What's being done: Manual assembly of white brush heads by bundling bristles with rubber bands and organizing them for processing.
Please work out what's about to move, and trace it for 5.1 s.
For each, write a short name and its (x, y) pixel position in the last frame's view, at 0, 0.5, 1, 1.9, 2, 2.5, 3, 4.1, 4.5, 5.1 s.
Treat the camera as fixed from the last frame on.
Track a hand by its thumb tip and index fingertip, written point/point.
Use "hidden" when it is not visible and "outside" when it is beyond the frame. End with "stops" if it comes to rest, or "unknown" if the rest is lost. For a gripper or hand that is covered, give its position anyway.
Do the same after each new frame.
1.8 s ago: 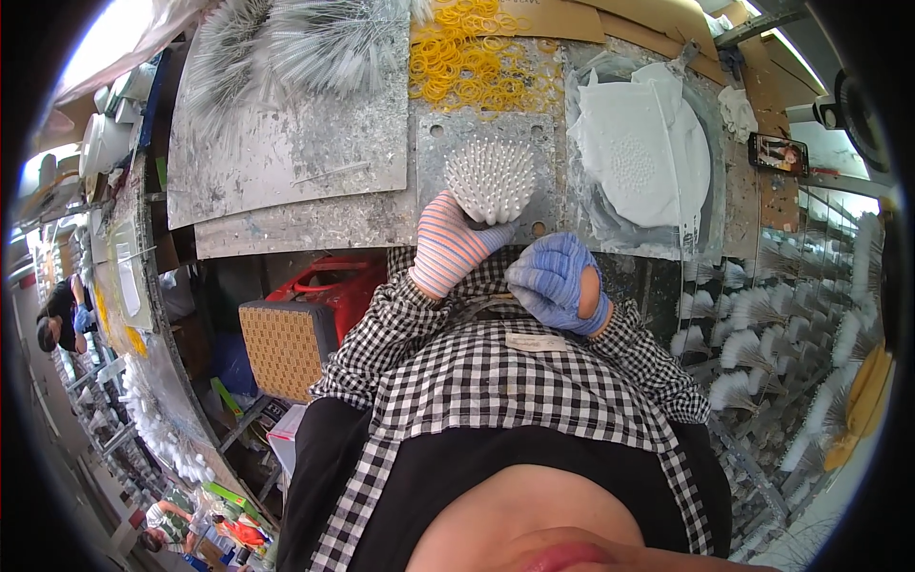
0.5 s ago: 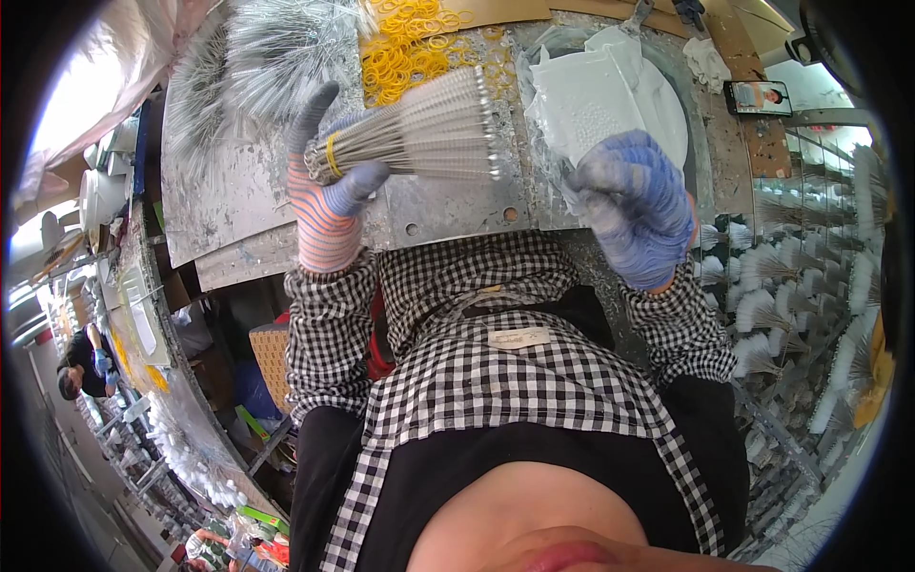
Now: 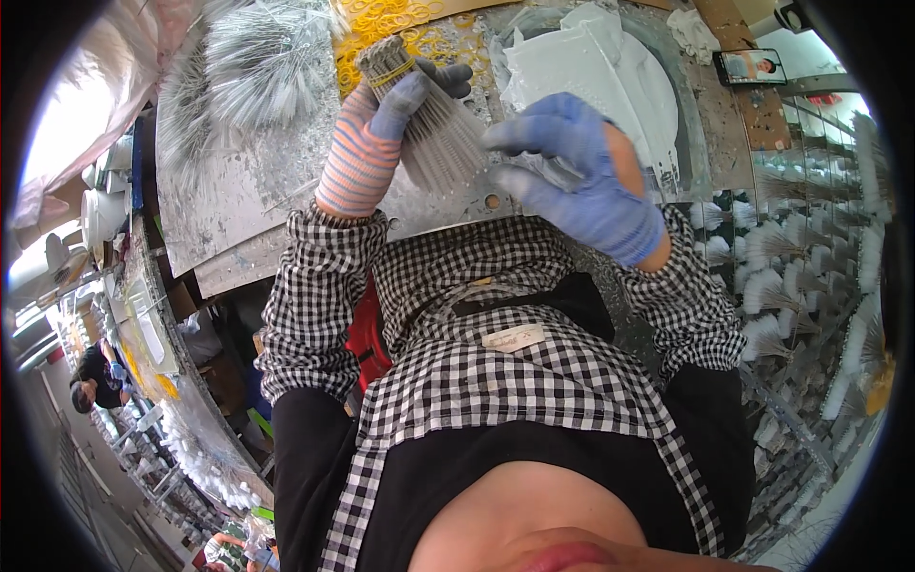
rubber-banded bundle of white-tipped brushes: (426, 120) (486, 90) (594, 81) hidden hidden hidden hidden (530, 77) (418, 153) (472, 202)
left hand: (418, 74)/(437, 66) (498, 50)/(501, 46) (592, 96)/(605, 54) (648, 29)/outside (650, 26)/outside (642, 42)/(613, 6) (633, 42)/(612, 34) (476, 108)/(523, 127) (404, 158)/(431, 130) (477, 234)/(481, 195)
right hand: (514, 169)/(502, 133) (520, 133)/(524, 115) (565, 112)/(581, 99) (579, 57)/(579, 21) (573, 48)/(556, 10) (536, 64)/(544, 37) (544, 63)/(554, 38) (502, 97)/(501, 44) (489, 269)/(468, 261) (459, 267)/(469, 184)

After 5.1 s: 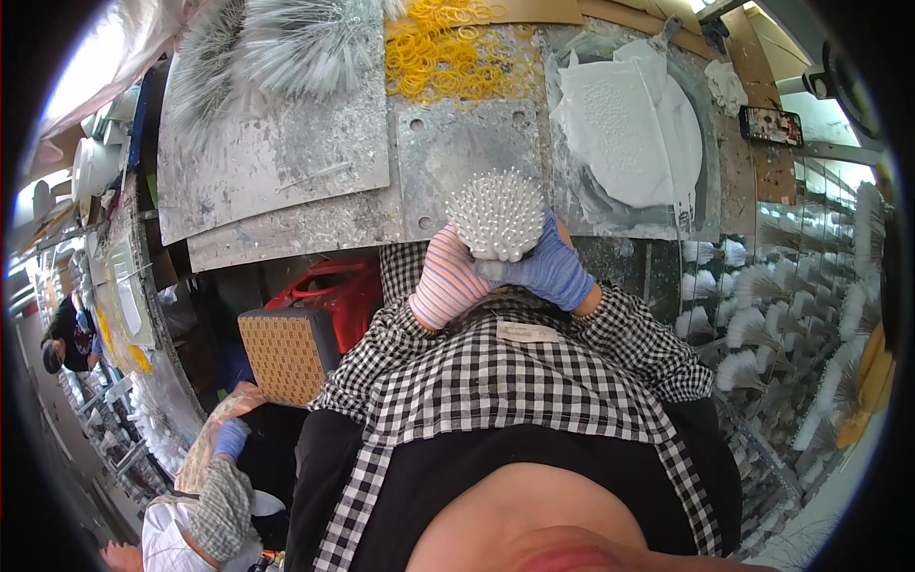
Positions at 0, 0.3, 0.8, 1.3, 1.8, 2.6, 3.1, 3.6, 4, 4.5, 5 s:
rubber-banded bundle of white-tipped brushes: (497, 214) (511, 226) (502, 232) (468, 189) (473, 187) (474, 143) (469, 138) (553, 112) (581, 110) (606, 110) (621, 109)
left hand: (499, 246)/(505, 209) (504, 235)/(517, 208) (491, 179)/(538, 178) (487, 200)/(486, 135) (473, 199)/(491, 136) (481, 155)/(491, 125) (467, 156)/(485, 123) (565, 108)/(571, 80) (616, 95)/(651, 59) unknown
right hand: (478, 276)/(494, 196) (487, 275)/(498, 208) (545, 213)/(540, 160) (496, 227)/(503, 172) (517, 209)/(514, 190) (511, 186)/(508, 157) (498, 184)/(503, 146) (563, 130)/(572, 105) (608, 108)/(615, 93) (593, 110)/(599, 101) (599, 113)/(600, 97)

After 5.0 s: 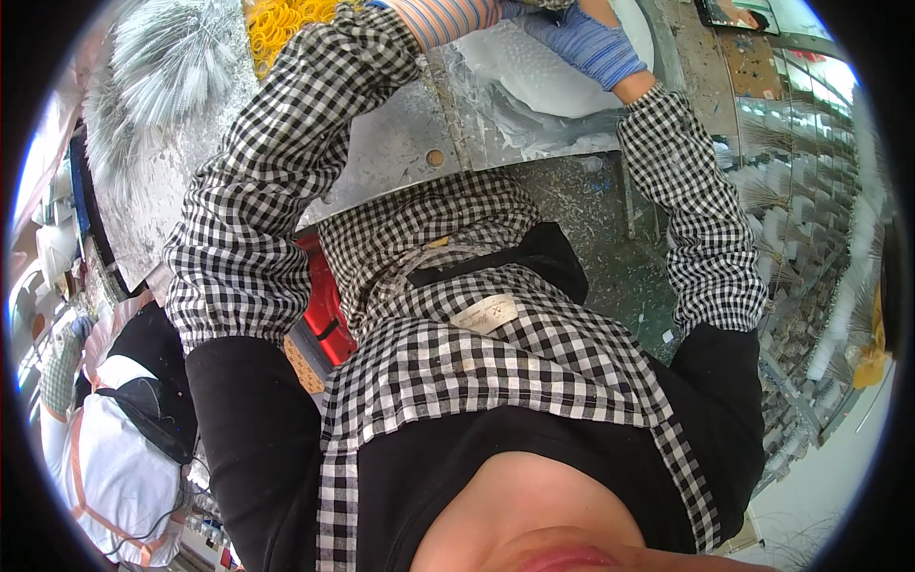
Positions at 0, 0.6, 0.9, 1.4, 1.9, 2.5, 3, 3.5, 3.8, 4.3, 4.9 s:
rubber-banded bundle of white-tipped brushes: (546, 6) (525, 5) outside (388, 146) (380, 162) (363, 161) (351, 156) (404, 147) (379, 135) (357, 195) (461, 190)
left hand: outside (503, 1)/outside outside (461, 175)/(440, 127) (440, 180)/(429, 145) (431, 173)/(414, 139) (323, 172)/(336, 125) (435, 228)/(429, 235) (383, 224)/(352, 200) (414, 231)/(394, 208) (428, 179)/(455, 155)
right hand: (521, 16)/outside (513, 23)/(518, 14) (574, 33)/(574, 17) (535, 165)/(542, 138) (516, 181)/(520, 153) (515, 187)/(518, 165) (507, 200)/(503, 177) (433, 192)/(392, 198) (375, 189)/(387, 123) (378, 219)/(366, 162) (433, 234)/(426, 197)

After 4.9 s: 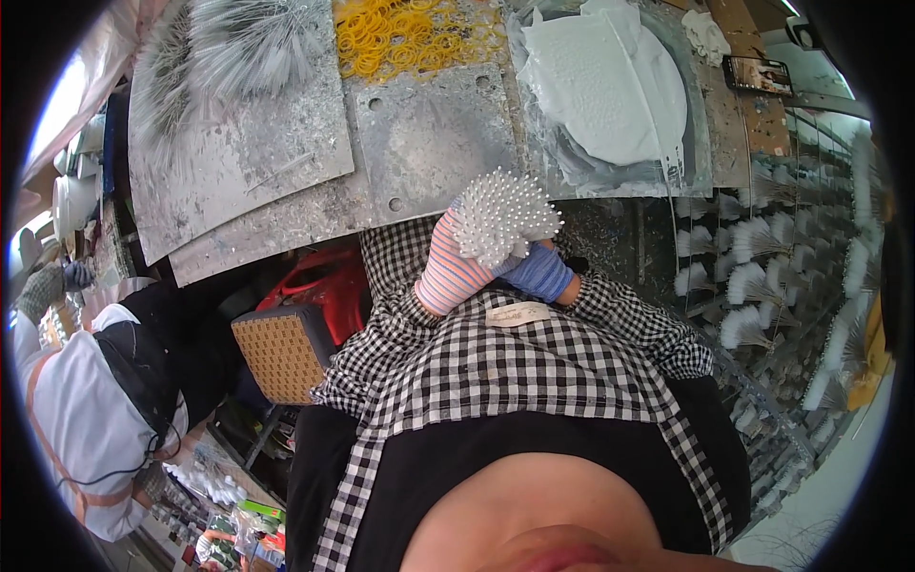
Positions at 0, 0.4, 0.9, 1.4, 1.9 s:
rubber-banded bundle of white-tipped brushes: (505, 217) (507, 210) (503, 203) (489, 194) (493, 79)
left hand: (477, 203)/(505, 184) (531, 246)/(521, 203) (532, 248)/(519, 200) (523, 237)/(502, 187) (506, 237)/(487, 146)
right hand: (473, 255)/(470, 220) (471, 265)/(476, 213) (474, 262)/(481, 215) (480, 265)/(492, 209) (496, 137)/(508, 83)

